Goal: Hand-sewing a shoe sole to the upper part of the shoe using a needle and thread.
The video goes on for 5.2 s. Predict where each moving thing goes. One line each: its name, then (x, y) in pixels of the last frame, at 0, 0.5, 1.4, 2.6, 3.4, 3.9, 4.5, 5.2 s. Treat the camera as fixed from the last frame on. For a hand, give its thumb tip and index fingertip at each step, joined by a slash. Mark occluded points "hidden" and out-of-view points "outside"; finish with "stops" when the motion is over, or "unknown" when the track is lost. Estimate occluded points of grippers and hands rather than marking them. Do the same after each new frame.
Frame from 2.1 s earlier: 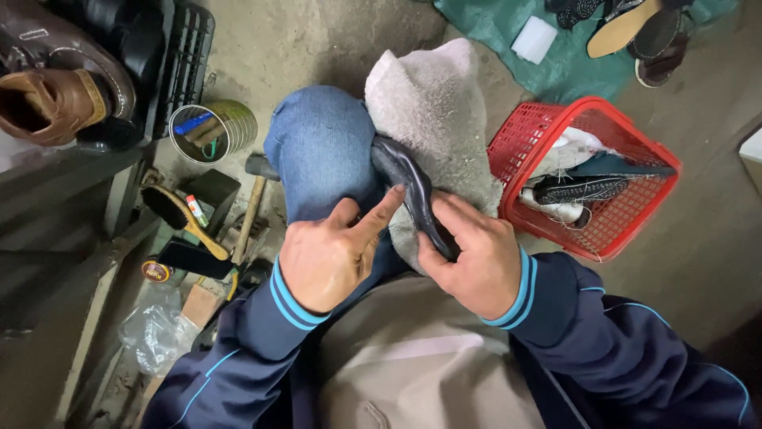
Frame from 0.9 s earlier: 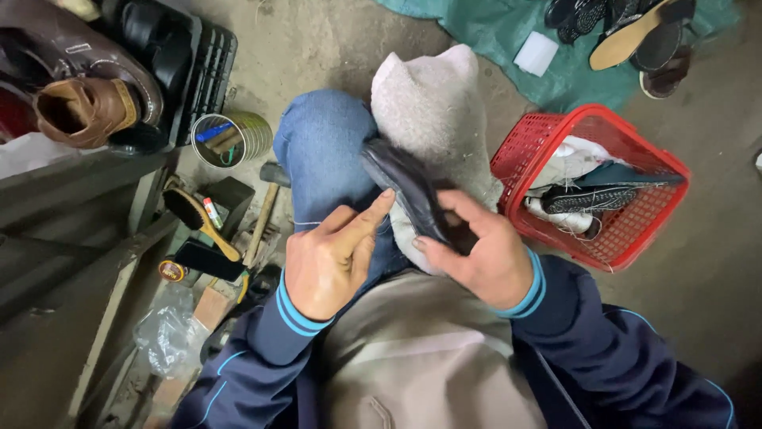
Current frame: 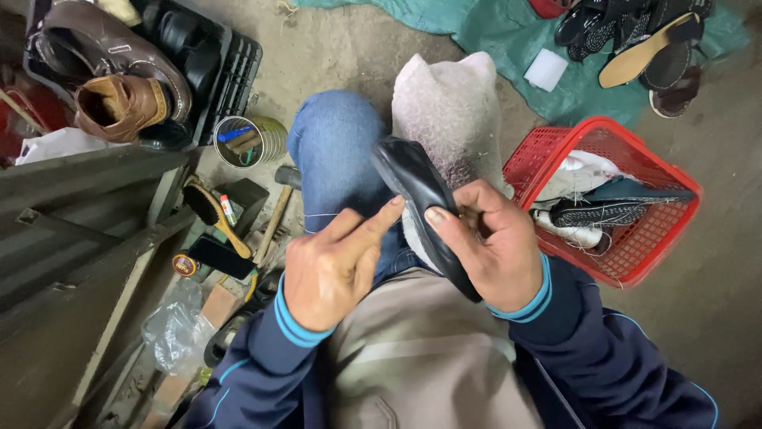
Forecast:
black leather flat shoe: (426, 212) (414, 194) (370, 205) (394, 245) stops
wooden-handled sewing awl: hidden (396, 193) hidden (387, 212) (337, 219) (364, 222) (362, 212) (361, 202)
white sewing thread: (321, 216) (321, 216) (321, 216) (528, 191) (439, 212) (388, 214) (397, 226) (425, 216)
left hand: (370, 236)/(398, 202) (376, 204)/(400, 190) (342, 215)/(353, 204) (387, 210)/(398, 181) (244, 273)/(240, 252) (401, 227)/(386, 222) (411, 234)/(406, 233) (362, 209)/(360, 203)
right hand: (433, 216)/(449, 222) (406, 236)/(420, 198) (352, 292)/(368, 233) (589, 199)/(579, 190) unknown

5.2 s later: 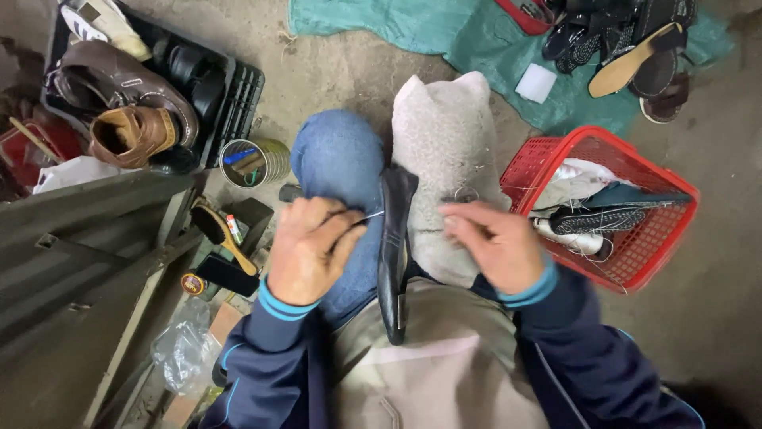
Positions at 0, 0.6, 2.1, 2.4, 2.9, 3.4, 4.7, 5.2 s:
black leather flat shoe: (394, 250) (403, 249) (402, 242) (406, 237) (391, 240) (477, 195) (465, 208) (480, 200)
wooden-handled sewing awl: (363, 218) (385, 214) hidden hidden (354, 241) (343, 243) (313, 270) (294, 270)
white sewing thread: (426, 230) (420, 215) (379, 206) (345, 214) (361, 208) (390, 182) (379, 214) (368, 202)
left hand: (365, 225)/(362, 220) (377, 218)/(385, 217) (393, 211)/(365, 217) (333, 233)/(280, 245) (373, 222)/(361, 191) (346, 217)/(340, 196) (404, 267)/(394, 265) (301, 271)/(285, 288)
right hand: (451, 223)/(440, 214) (415, 218)/(404, 202) (440, 217)/(378, 192) (441, 217)/(388, 186) (430, 233)/(431, 205) (468, 222)/(465, 216) (484, 205)/(462, 221) (506, 192)/(482, 173)

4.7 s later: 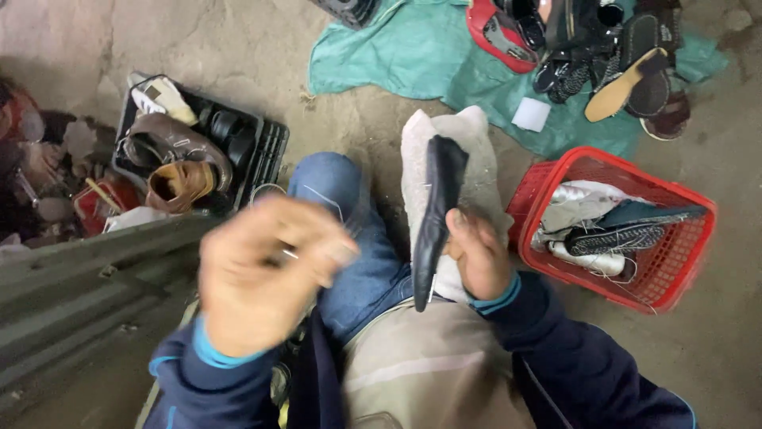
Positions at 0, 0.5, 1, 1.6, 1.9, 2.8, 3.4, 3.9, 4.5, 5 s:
black leather flat shoe: (437, 217) (457, 212) (443, 241) (413, 257) (408, 261) (409, 258) (410, 259) (413, 255) (418, 256) (411, 258)
wooden-handled sewing awl: (286, 253) (294, 278) (299, 274) (393, 288) (390, 281) (388, 281) (391, 282) (392, 291) stops
white sewing thread: (327, 205) (352, 216) (341, 224) (341, 224) (341, 224) (451, 222) (347, 223) stops
left hand: (354, 248)/(347, 246) (300, 278)/(285, 292) (309, 263)/(303, 249) (424, 289)/(379, 229) (417, 286)/(374, 231) (416, 284)/(375, 228) (415, 289)/(377, 230) (426, 297)/(378, 225) (424, 297)/(378, 225) (416, 292)/(382, 231)
right hand: (454, 213)/(439, 230) (478, 202)/(459, 189) (461, 222)/(437, 220) (414, 233)/(397, 252) (423, 239)/(413, 253) (545, 229)/(528, 225) (488, 231)/(481, 219) (428, 235)/(416, 217) (434, 239)/(426, 226) (434, 232)/(432, 223)

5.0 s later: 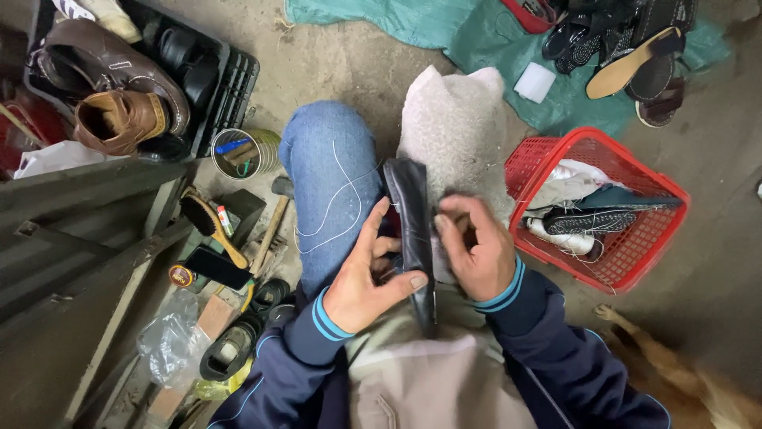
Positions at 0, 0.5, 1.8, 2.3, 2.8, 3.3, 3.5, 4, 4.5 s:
wooden-handled sewing awl: (387, 273) (380, 272) hidden (325, 210) (388, 245) (380, 236) (367, 229) (380, 235) (410, 273)
white sewing thread: (348, 197) (424, 223) (407, 226) (408, 223) (446, 213) (442, 212) (434, 215) (433, 206) (433, 203)
left hand: (419, 281)/(381, 206) (408, 281)/(381, 214) (402, 214)/(411, 215) (375, 187)/(389, 184) (440, 227)/(449, 222) (428, 221)/(430, 214) (420, 221)/(424, 222) (429, 212)/(432, 204) (423, 208)/(432, 204)
right hand: (446, 216)/(444, 205) (437, 227)/(424, 223) (423, 254)/(409, 246) (443, 239)/(432, 233) (467, 217)/(455, 198) (458, 204)/(454, 199) (448, 204)/(452, 197) (442, 207)/(432, 205) (452, 207)/(435, 205)

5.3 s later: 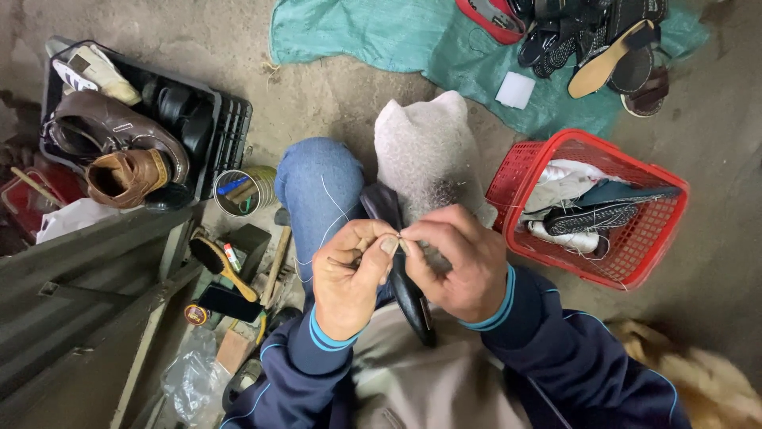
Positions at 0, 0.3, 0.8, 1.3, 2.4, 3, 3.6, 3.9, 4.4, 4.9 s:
wooden-handled sewing awl: (348, 262) (342, 257) (347, 267) (335, 260) (338, 264) (330, 258) (361, 291) (384, 308) (362, 268) (351, 268)
white sewing thread: (398, 236) (393, 238) (392, 240) (389, 242) (386, 243) (397, 240) (396, 231) (398, 231) (392, 234) (383, 239)
left hand: (389, 236)/(397, 236) (390, 241)/(398, 241) (375, 237)/(382, 238) (381, 239)/(392, 245) (371, 234)/(380, 243) (384, 246)/(393, 245) (390, 241)/(397, 231) (390, 246)/(397, 238) (386, 239)/(392, 235) (377, 240)/(384, 236)
right hand: (409, 234)/(405, 230) (417, 235)/(398, 249) (411, 240)/(400, 237) (398, 241)/(392, 235) (398, 245)/(396, 233) (408, 227)/(404, 222) (406, 232)/(395, 237) (411, 231)/(400, 237) (408, 234)/(395, 242) (407, 244)/(389, 245)

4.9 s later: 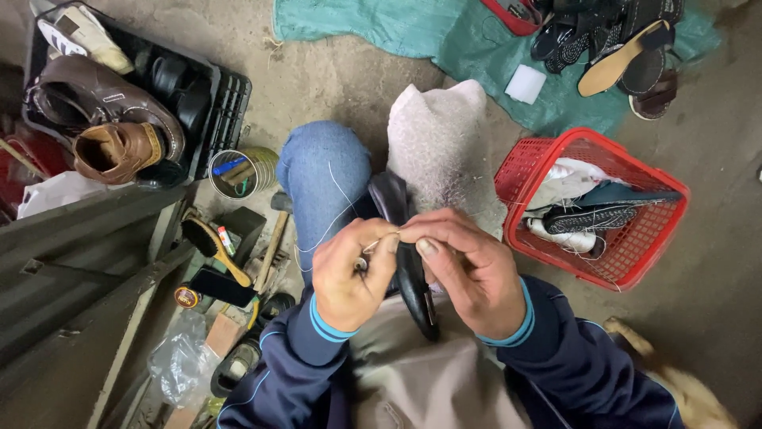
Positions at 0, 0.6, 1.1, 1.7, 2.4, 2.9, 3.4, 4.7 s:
wooden-handled sewing awl: (361, 262) (357, 263) (345, 259) (354, 258) (365, 272) (362, 270) (352, 261) (355, 266)
white sewing thread: (396, 234) (403, 238) (400, 245) (393, 244) (391, 252) (412, 248) (401, 248) (394, 243)
left hand: (390, 234)/(397, 230) (393, 238)/(400, 236) (389, 239)/(397, 242) (395, 248)/(401, 253) (391, 248)/(400, 252) (405, 253)/(412, 248) (381, 238)/(389, 247) (390, 242)/(393, 241)
right hand: (424, 240)/(404, 241) (410, 231)/(407, 230) (415, 246)/(407, 235) (422, 246)/(406, 259) (413, 245)/(404, 250) (417, 244)/(414, 241) (417, 254)/(412, 250) (408, 234)/(401, 233)

